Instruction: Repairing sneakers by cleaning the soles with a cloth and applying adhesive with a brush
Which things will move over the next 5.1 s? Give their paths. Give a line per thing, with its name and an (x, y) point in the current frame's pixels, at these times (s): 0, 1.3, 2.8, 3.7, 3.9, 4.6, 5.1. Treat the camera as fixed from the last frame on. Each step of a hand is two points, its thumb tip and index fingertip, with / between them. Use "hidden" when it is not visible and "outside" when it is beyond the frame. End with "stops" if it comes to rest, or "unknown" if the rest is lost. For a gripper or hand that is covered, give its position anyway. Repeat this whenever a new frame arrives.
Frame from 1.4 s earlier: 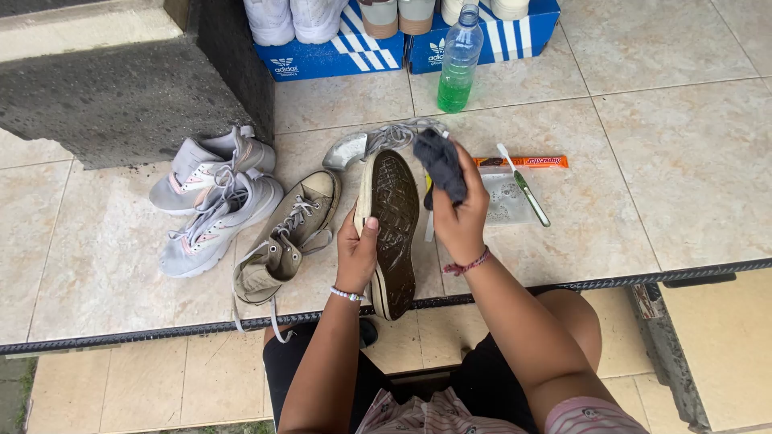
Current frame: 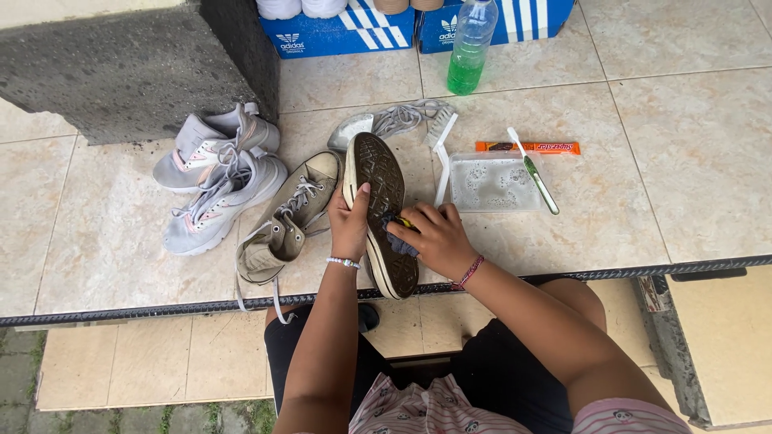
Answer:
olive high-top sneaker without laces: (380, 215) (394, 214) (400, 216) (399, 204) (406, 215) (414, 223) (387, 196)
dark grey cloth with yellow patch: (404, 235) (428, 217) (426, 212) (413, 218) (426, 196) (452, 181) (412, 299)
left hand: (371, 181)/(369, 173) (373, 186)/(377, 173) (381, 190)/(379, 169) (381, 191)/(380, 167) (392, 198)/(390, 173) (416, 209)/(415, 206) (359, 169)/(363, 160)
right hand: (415, 238)/(391, 224) (422, 212)/(416, 189) (428, 203)/(414, 186) (421, 213)/(401, 197) (432, 188)/(418, 167) (443, 170)/(448, 162) (411, 304)/(397, 286)

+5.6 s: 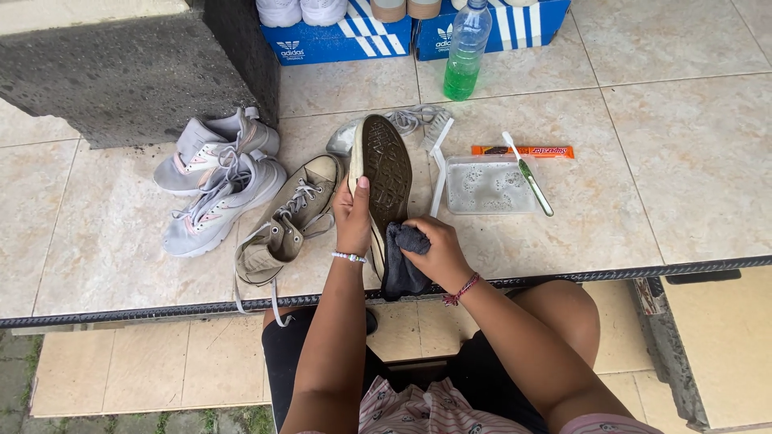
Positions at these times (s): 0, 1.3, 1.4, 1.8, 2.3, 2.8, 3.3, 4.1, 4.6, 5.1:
olive high-top sneaker without laces: (382, 199) (401, 189) (403, 189) (404, 183) (404, 248) (399, 180) (403, 223) (380, 218) stops
dark grey cloth with yellow patch: (405, 256) (414, 231) (416, 231) (424, 220) (403, 170) (406, 227) (428, 124) (425, 241) (399, 306) (394, 286)
left hand: (363, 176)/(365, 160) (390, 184)/(381, 157) (393, 183)/(384, 156) (397, 191)/(387, 163) (402, 212)/(393, 184) (382, 195)/(381, 170) (399, 208)/(396, 180) (378, 201)/(359, 180) (372, 204)/(355, 184) (373, 205)/(357, 184)
right hand: (403, 239)/(400, 227) (402, 210)/(408, 211) (403, 212)/(410, 210) (418, 197)/(420, 195) (395, 168)/(409, 124) (394, 240)/(410, 233) (417, 108)/(422, 125) (411, 240)/(427, 209) (409, 300)/(395, 285) (403, 287)/(387, 264)

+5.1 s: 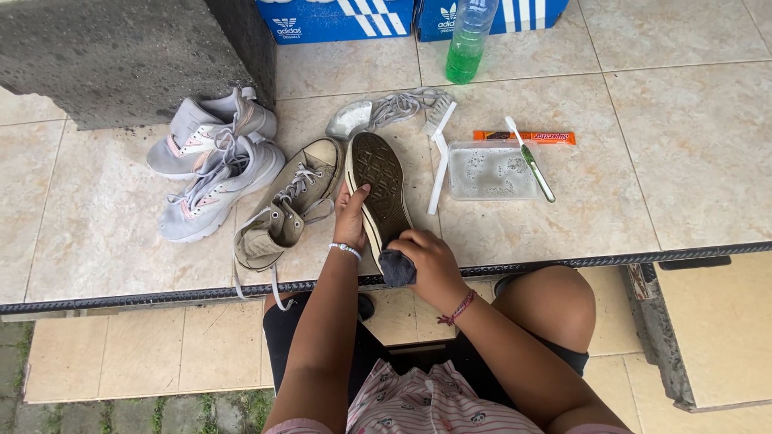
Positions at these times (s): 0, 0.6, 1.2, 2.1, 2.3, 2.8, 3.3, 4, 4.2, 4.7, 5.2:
olive high-top sneaker without laces: (380, 203) (392, 236) (400, 226) (395, 209) (394, 212) (401, 217) (387, 201) (409, 206) (408, 204) (408, 196) (359, 161)
dark grey cloth with yellow patch: (397, 268) (371, 152) (421, 111) (432, 195) (442, 191) (456, 182) (439, 195) (462, 176) (475, 171) (487, 167) (480, 171)
left hand: (374, 187)/(358, 165) (386, 199)/(379, 173) (401, 228)/(401, 195) (401, 216)/(395, 169) (401, 218)/(396, 176) (405, 229)/(407, 189) (406, 194)/(384, 159) (429, 282)/(397, 239) (434, 275)/(402, 250) (400, 251)/(397, 235) (300, 173)/(313, 176)
right hand: (406, 269)/(390, 245) (374, 156)/(372, 132) (420, 115)/(425, 91) (415, 176)/(417, 181) (416, 175)/(431, 176) (439, 162)/(435, 173) (423, 175)/(426, 186) (444, 159)/(451, 161) (458, 152)/(468, 155) (467, 147)/(483, 147) (465, 151)/(480, 155)

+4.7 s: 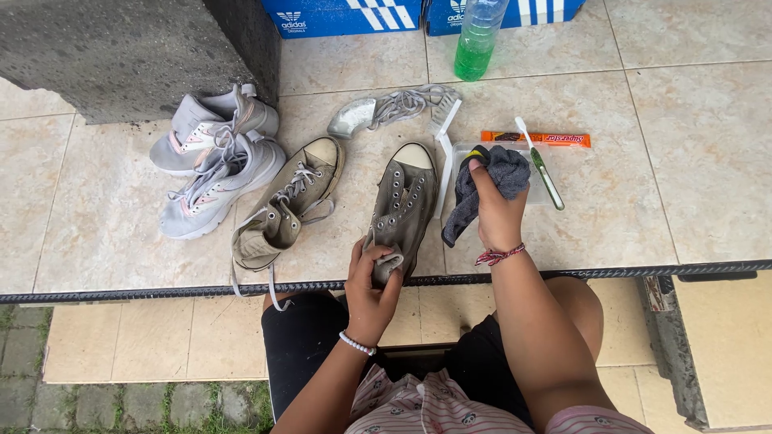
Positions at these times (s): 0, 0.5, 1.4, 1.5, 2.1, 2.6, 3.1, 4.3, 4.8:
olive high-top sneaker without laces: (403, 211) (352, 175) (388, 185) (389, 189) (384, 204) (378, 199) (318, 221) stops
olive high-top sneaker with laces: (287, 203) (287, 203) (287, 203) (287, 203) (287, 203) (325, 172) (407, 179) (376, 189) (374, 193)
dark grey cloth with yellow patch: (490, 181) (481, 183) (407, 226) (407, 227) (398, 244) (386, 249) (417, 241) (403, 203) (433, 208)
left hand: (394, 267)/(391, 251) (290, 186)/(302, 191) (353, 233)/(355, 251) (356, 242)/(360, 259) (297, 266)/(268, 231) (295, 195)/(283, 212) (378, 199)/(366, 222) (398, 252)/(390, 243) (393, 255)/(386, 250)
right hand: (469, 159)/(486, 160) (466, 163)/(483, 167) (400, 235)/(397, 195) (399, 237)/(393, 198) (401, 255)/(385, 221) (387, 258)/(367, 230) (373, 286)/(369, 273) (398, 194)/(403, 165) (397, 133)/(395, 92)

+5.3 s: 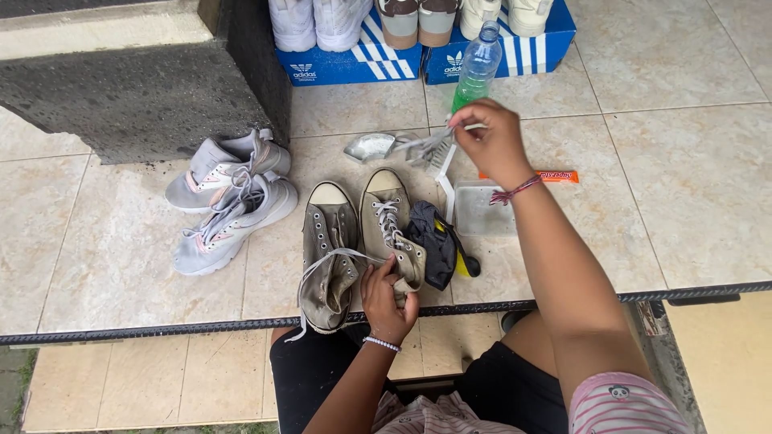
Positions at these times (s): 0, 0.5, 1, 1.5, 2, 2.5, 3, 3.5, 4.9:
loose grey shoelace: (428, 143) (576, 116) (528, 179) (478, 185) (527, 191) (501, 194) (495, 213) (498, 205) (514, 199)
left hand: (407, 288)/(401, 283) (440, 294)/(398, 261) (460, 180)/(470, 171) (483, 151)/(493, 169) (481, 200)/(491, 214) (478, 196)/(482, 179) (507, 235)/(498, 225) (505, 234)/(492, 211) (500, 222)/(506, 185)
right hand: (459, 130)/(451, 122) (647, 76)/(645, 75) (570, 153)/(585, 156) (477, 194)/(466, 192) (547, 167)/(534, 156) (515, 197)/(505, 179) (511, 228)/(495, 206) (514, 212)/(497, 195) (507, 219)/(508, 185)

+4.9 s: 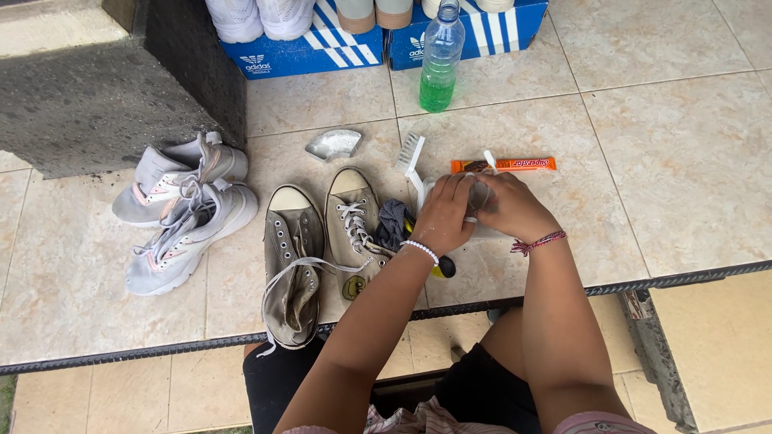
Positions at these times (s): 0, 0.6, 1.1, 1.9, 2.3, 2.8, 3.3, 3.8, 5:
loose grey shoelace: (478, 195) (455, 197) (455, 185) (449, 193) (480, 179) (469, 178) (483, 186) hidden (393, 174)
left hand: (468, 218)/(472, 178) (448, 204)/(442, 164) (468, 193)/(443, 147) (449, 193)/(436, 155) (470, 204)/(468, 173) (455, 194)/(468, 184) (453, 188)/(452, 173) (439, 183)/(458, 167) (404, 158)/(411, 153)
right hand: (475, 215)/(476, 177) (457, 216)/(456, 204) (464, 195)/(459, 143) (455, 202)/(435, 175) (497, 175)/(477, 166) (462, 195)/(454, 161) (479, 174)/(473, 183) (456, 161)/(448, 196) (510, 216)/(522, 193)

